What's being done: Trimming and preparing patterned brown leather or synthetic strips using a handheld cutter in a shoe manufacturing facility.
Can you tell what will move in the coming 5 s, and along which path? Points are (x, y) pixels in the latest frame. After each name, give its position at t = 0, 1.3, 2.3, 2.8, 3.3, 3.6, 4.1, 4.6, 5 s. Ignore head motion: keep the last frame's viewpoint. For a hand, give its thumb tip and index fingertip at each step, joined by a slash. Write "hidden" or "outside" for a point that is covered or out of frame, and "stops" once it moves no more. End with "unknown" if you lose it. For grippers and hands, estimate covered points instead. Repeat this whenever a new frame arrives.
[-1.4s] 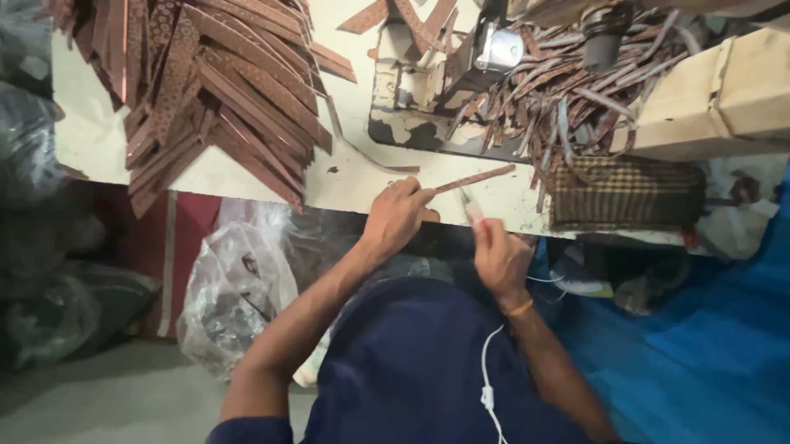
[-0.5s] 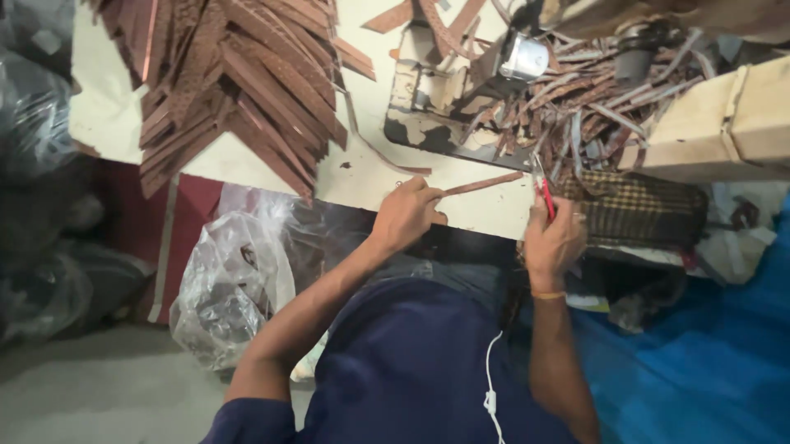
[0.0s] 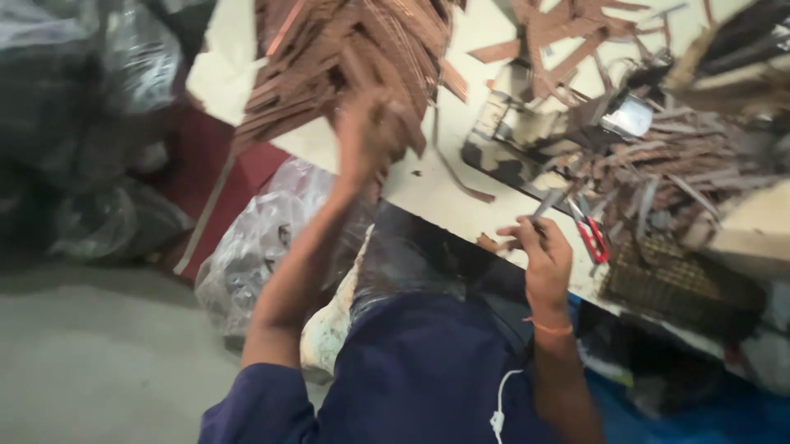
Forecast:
thin brown leather strip: (538, 215) (521, 198) (522, 214) (547, 231) (547, 242) (546, 245) (548, 247) (549, 246) (546, 238)
wide patterned brown strap: (368, 76) (491, 257) (534, 242) (532, 277) (534, 280) (534, 286) (529, 282) stops
left hand: (383, 114)/(385, 95) (459, 196)/(466, 194) (520, 210)/(523, 205) (526, 255)/(531, 247) (529, 260)/(531, 257) (535, 271)/(525, 257) (531, 264)/(527, 251) (526, 259)/(522, 256) (530, 261)/(521, 248)
right hand: (525, 225)/(518, 220) (531, 217)/(543, 215) (518, 272)/(513, 257) (552, 235)/(550, 226) (556, 236)/(557, 227) (560, 240)/(560, 231) (554, 239)/(575, 224) (556, 233)/(579, 221) (563, 224)/(578, 218)

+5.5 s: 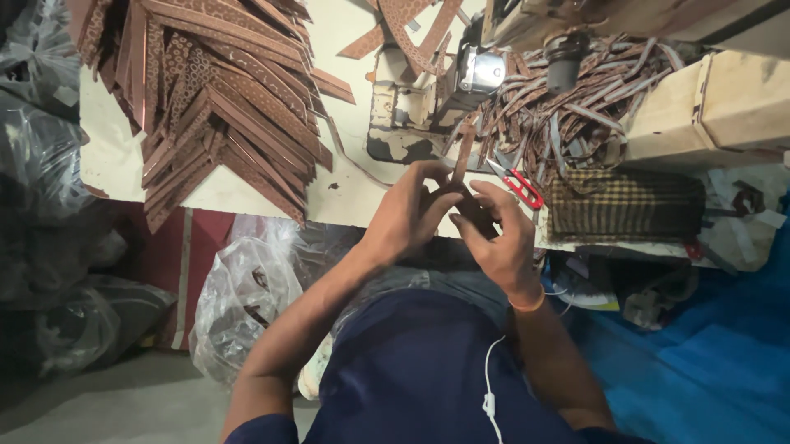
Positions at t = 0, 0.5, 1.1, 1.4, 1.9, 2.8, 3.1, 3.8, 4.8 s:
red thread snips: (518, 185) (518, 185) hidden hidden hidden (506, 179) (521, 188) (453, 162) (452, 169)
thin brown leather strip: (463, 160) (477, 167) (483, 103) (455, 117) (453, 118) (491, 66) (472, 66) (466, 66) (465, 64)
wide patterned brown strap: (472, 210) (478, 211) (484, 158) (489, 111) (491, 104) (495, 115) (506, 121) (506, 121) (432, 11)
left hand: (455, 197)/(444, 172) (460, 205)/(453, 174) (472, 131)/(455, 97) (470, 79)/(453, 60) (462, 81)/(450, 62) (471, 129)/(439, 74) (422, 90)/(386, 42) (365, 128)/(348, 116) (452, 107)/(452, 63)
right hand: (456, 219)/(475, 185) (460, 223)/(468, 186) (478, 156)/(484, 114) (463, 117)/(473, 67) (461, 117)/(479, 63) (506, 196)/(522, 178) (523, 191)/(524, 186) (464, 164)/(452, 174) (486, 129)/(479, 80)

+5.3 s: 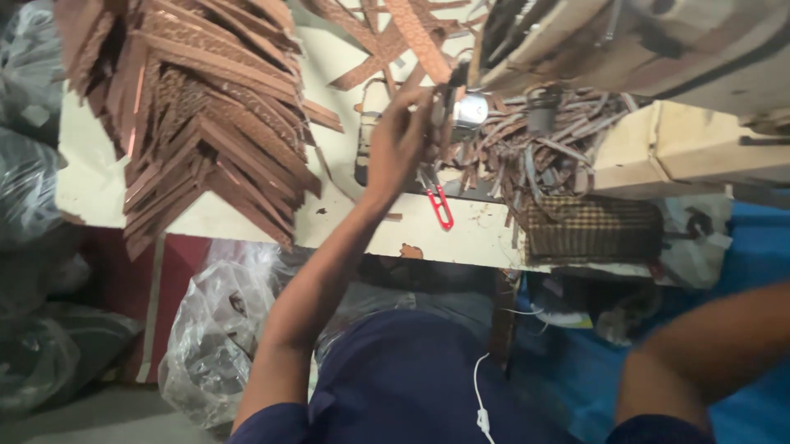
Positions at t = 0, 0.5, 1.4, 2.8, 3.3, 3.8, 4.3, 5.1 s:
red thread snips: (437, 203) (437, 203) (437, 203) (437, 203) (451, 178) (458, 225) (447, 230) (443, 232)
thin brown leather strip: (447, 121) (430, 64) hidden hidden hidden hidden hidden hidden
wide patterned brown strap: (420, 43) (399, 38) (379, 79) stops
thin brown leather strip: hidden hidden (516, 190) (410, 216) (429, 201) (443, 199) stops
left hand: (431, 104)/(439, 94) (403, 65)/(409, 98) (464, 276)/(458, 279) (418, 216)/(429, 209) (410, 203)/(405, 203) (424, 223)/(415, 209) (418, 235)/(418, 213) (416, 233)/(416, 216)

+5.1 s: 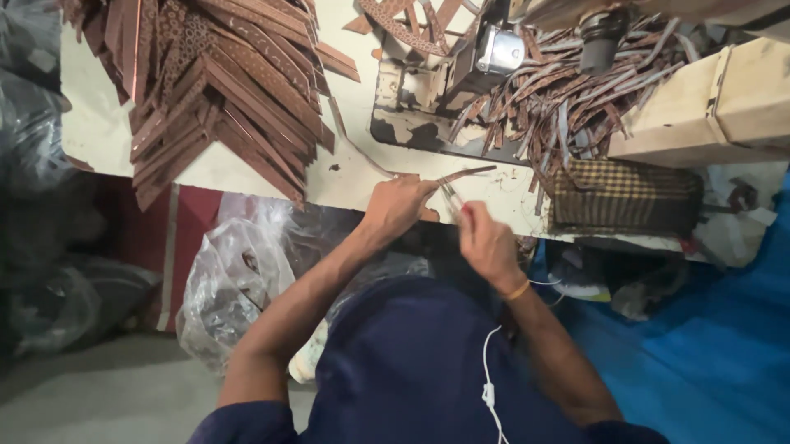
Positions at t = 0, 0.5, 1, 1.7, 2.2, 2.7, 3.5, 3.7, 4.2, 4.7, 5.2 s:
red thread snips: (459, 210) (471, 212) (504, 189) (521, 180) stops
thin brown leather strip: (459, 174) (458, 181) (454, 179) (474, 172) (482, 156) (492, 163) (458, 163) (443, 181) (474, 202) (473, 205) (470, 196)
wide patterned brown strap: hidden hidden hidden hidden (399, 140) (467, 218) (490, 228) (475, 201) (484, 245) stops
left hand: (431, 210)/(433, 191) (430, 211)/(432, 193) (428, 209)/(428, 194) (196, 32)/(151, 13) (392, 194)/(398, 170) (449, 203)/(451, 193) (451, 188)/(459, 184) (440, 171)/(445, 167) (466, 228)/(470, 216) (464, 231)/(459, 219) (465, 230)/(455, 221)
right hand: (466, 212)/(473, 209) (471, 215)/(477, 211) (500, 201)/(507, 197) (466, 197)/(458, 189) (466, 188)/(458, 180) (484, 194)/(475, 187) (461, 212)/(455, 196) (459, 239)/(452, 227) (479, 203)/(474, 194) (476, 202)/(491, 192) (475, 185)/(497, 179)

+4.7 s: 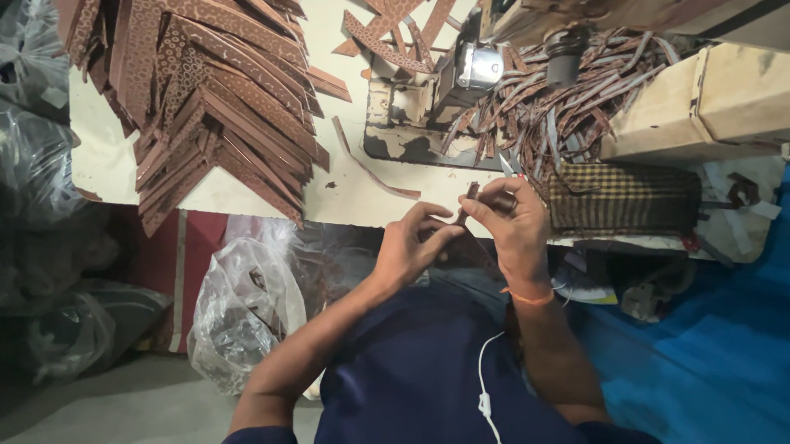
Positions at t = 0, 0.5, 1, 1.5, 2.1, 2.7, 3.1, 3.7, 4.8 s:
red thread snips: (507, 168) (507, 168) (507, 168) (507, 168) (507, 168) (507, 168) (507, 168) (495, 209) (426, 160)
thin brown leather strip: (467, 207) (464, 199) (458, 178) (463, 117) (456, 113) (458, 88) (478, 58) (471, 59) (480, 54)
wide patterned brown strap: (475, 247) (479, 245) (475, 214) (485, 126) (487, 93) (488, 75) (485, 114) (478, 109) (478, 109)
left hand: (458, 233)/(454, 222) (460, 233)/(450, 225) (451, 208)/(439, 198) (470, 104)/(450, 81) (458, 76)/(440, 48) (456, 69)/(452, 25) (464, 98)/(451, 54) (406, 91)/(403, 84) outside
right hand: (468, 205)/(483, 194) (467, 188)/(488, 181) (457, 218)/(469, 184) (470, 130)/(475, 83) (465, 92)/(478, 53) (473, 86)/(486, 42) (526, 171)/(538, 155) (514, 195)/(501, 191) (428, 171)/(436, 151)

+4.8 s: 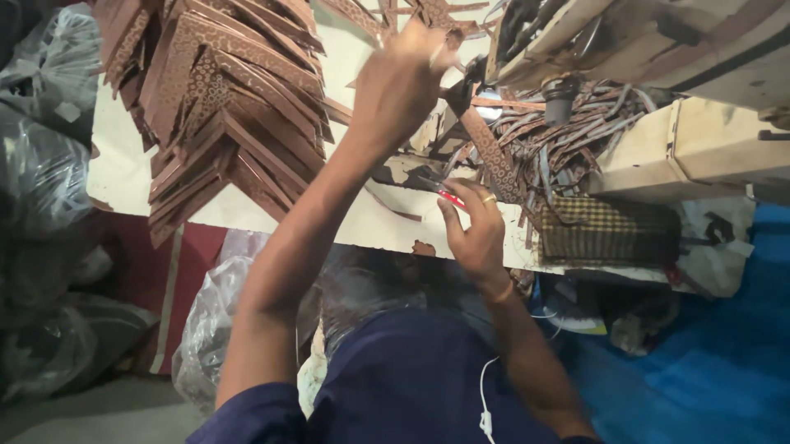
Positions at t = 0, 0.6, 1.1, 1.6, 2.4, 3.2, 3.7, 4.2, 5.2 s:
red thread snips: (444, 191) (463, 193) (463, 193) (463, 193) (463, 193) (463, 193) (457, 185) (481, 239) (527, 217)
thin brown leather strip: (496, 104) (478, 58) (489, 52) (450, 61) (446, 88) stops
wide patterned brown strap: (489, 148) (435, 62) (450, 45) (424, 33) (444, 66) (444, 66) (444, 66) hidden hidden
thin brown leather strip: hidden hidden hidden hidden (484, 238) (453, 214) (452, 220) (461, 213) (462, 213)
left hand: (440, 54)/(437, 44) (463, 144)/(458, 109) (455, 108)/(460, 99) (438, 41)/(442, 66) (469, 239)/(471, 235) (435, 248)/(440, 215) (431, 248)/(434, 219) stops
right hand: (442, 201)/(450, 184) (468, 159)/(488, 107) unknown

